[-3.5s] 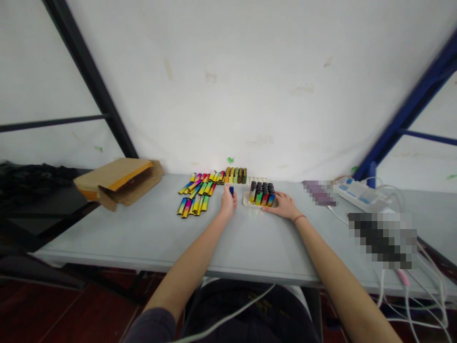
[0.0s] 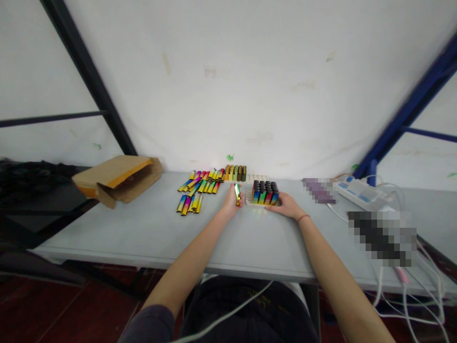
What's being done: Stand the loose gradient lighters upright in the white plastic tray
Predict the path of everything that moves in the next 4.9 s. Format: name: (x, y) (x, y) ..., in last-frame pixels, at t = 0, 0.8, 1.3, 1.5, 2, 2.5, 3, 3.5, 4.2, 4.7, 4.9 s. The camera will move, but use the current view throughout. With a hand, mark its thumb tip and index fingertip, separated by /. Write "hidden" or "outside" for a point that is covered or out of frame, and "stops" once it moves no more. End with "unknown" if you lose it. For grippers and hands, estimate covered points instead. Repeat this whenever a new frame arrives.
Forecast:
green-yellow gradient lighter: hidden (233, 191) (233, 191) (233, 189) (247, 192) (251, 192) stops
orange-yellow gradient lighter: hidden hidden hidden hidden hidden hidden hidden (195, 183) (238, 189) stops

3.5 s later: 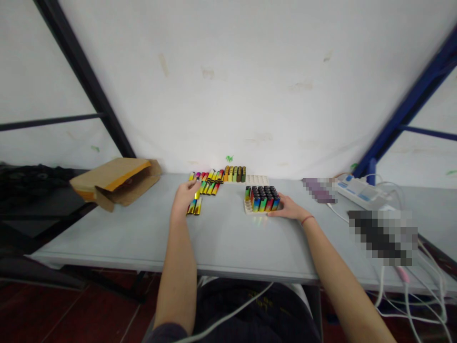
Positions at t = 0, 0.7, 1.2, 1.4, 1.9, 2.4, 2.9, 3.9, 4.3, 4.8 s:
orange-yellow gradient lighter: (194, 185) (238, 190) (236, 190) (235, 190) (237, 191) (253, 195) stops
yellow gradient lighter: (198, 206) (198, 206) (198, 206) (198, 206) (198, 206) (198, 206) (198, 206) (200, 205) (218, 215) (225, 205)
blue-yellow gradient lighter: (193, 206) (193, 206) (193, 206) (193, 206) (193, 206) (193, 206) (193, 206) (194, 202) (213, 209) (220, 204)
magenta-yellow gradient lighter: (186, 207) (186, 207) (186, 207) (186, 207) (186, 207) (186, 207) (186, 207) (187, 204) (207, 211) (214, 205)
blue-yellow gradient lighter: (181, 206) (181, 206) (181, 206) (181, 206) (181, 206) (181, 206) (181, 206) (183, 202) (204, 208) (205, 201)
left hand: (202, 183)/(202, 185) (236, 179)/(238, 191) (233, 183)/(236, 192) (232, 183)/(236, 192) (235, 181)/(238, 188) (256, 194)/(256, 192) (254, 193)/(255, 191) (205, 203)/(200, 195) (219, 218)/(219, 206) (209, 198)/(209, 192)

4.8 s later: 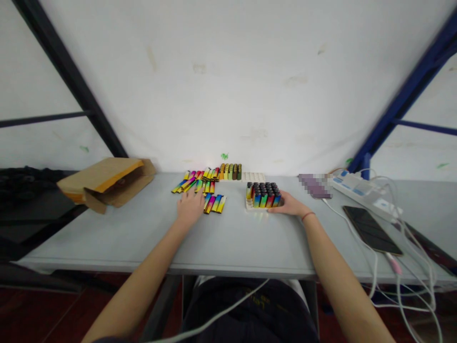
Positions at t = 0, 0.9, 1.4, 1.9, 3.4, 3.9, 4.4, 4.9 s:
yellow gradient lighter: (221, 204) (223, 205) (208, 206) (215, 205) hidden hidden (229, 191) (248, 195)
blue-yellow gradient lighter: (216, 203) (217, 202) hidden hidden (205, 202) stops
magenta-yellow gradient lighter: (210, 204) (211, 205) hidden hidden (198, 203) stops
left hand: (204, 198)/(205, 191) (217, 208)/(220, 199) (210, 209)/(212, 200) (219, 207)/(217, 204) unknown

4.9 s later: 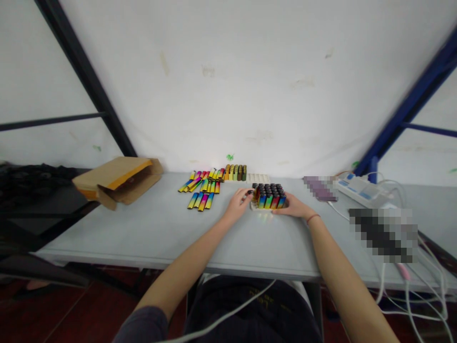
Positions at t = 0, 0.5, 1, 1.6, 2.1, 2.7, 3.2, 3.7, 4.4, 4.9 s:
blue-yellow gradient lighter: (209, 201) (209, 201) (211, 198) (234, 190) (229, 194) (224, 194) (237, 186) (253, 193) stops
left hand: (252, 194)/(254, 192) (253, 196)/(256, 189) (213, 197)/(212, 197) (240, 189)/(237, 194) (227, 184)/(229, 196) (221, 182)/(225, 196) (236, 183)/(238, 186) (251, 187)/(254, 184) (237, 187)/(238, 185) (210, 201)/(208, 202)

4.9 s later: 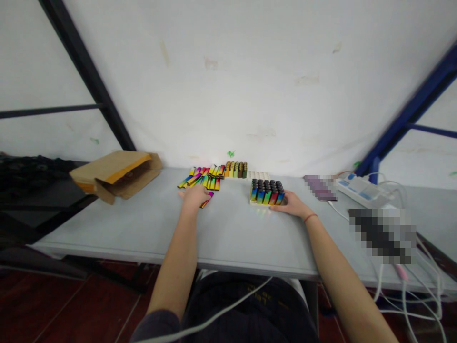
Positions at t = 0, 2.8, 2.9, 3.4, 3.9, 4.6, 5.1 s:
white plastic tray with lighters: (267, 201) (267, 201) (267, 201) (267, 201) (268, 201) (286, 201) (281, 192)
second white plastic tray: (258, 174) (258, 174) (258, 174) (258, 174) (258, 174) (257, 176) (250, 193)
magenta-yellow gradient lighter: (206, 200) (233, 189) (235, 189) (254, 195) (253, 196) (250, 172) (250, 172)
left hand: (209, 197)/(207, 198) (231, 178)/(235, 190) (232, 180)/(237, 190) (254, 190)/(254, 189) (254, 194)/(257, 191) (263, 188)/(262, 182) (250, 205)/(252, 203)
right hand: (270, 208)/(271, 195) (270, 208)/(271, 194) (270, 208)/(271, 195) (270, 208)/(271, 195) (270, 208)/(271, 194) (289, 209)/(291, 200) (282, 198)/(287, 197)

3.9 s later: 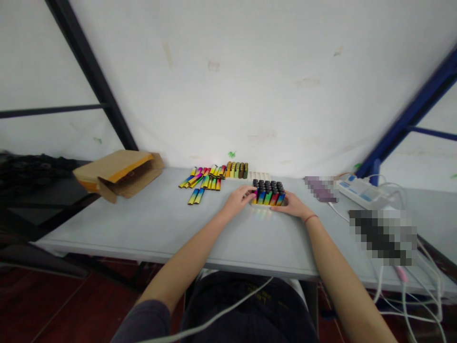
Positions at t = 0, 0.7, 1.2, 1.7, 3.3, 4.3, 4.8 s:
white plastic tray with lighters: (268, 202) (287, 202) (281, 192) (264, 180) (259, 178) stops
second white plastic tray: (259, 175) (258, 177) (251, 194) (252, 195) (255, 197) stops
magenta-yellow gradient lighter: (254, 196) (250, 173) stops
blue-yellow gradient lighter: (199, 195) (199, 195) (199, 195) (199, 195) (206, 195) (223, 189) (232, 186)
left hand: (254, 194)/(257, 191) (264, 189)/(263, 183) (251, 206)/(253, 204) (250, 207)/(253, 204) (203, 201)/(203, 200) unknown
right hand: (270, 208)/(271, 195) (290, 210)/(291, 200) (282, 199)/(287, 198) (264, 184)/(267, 180) (260, 209)/(262, 192) stops

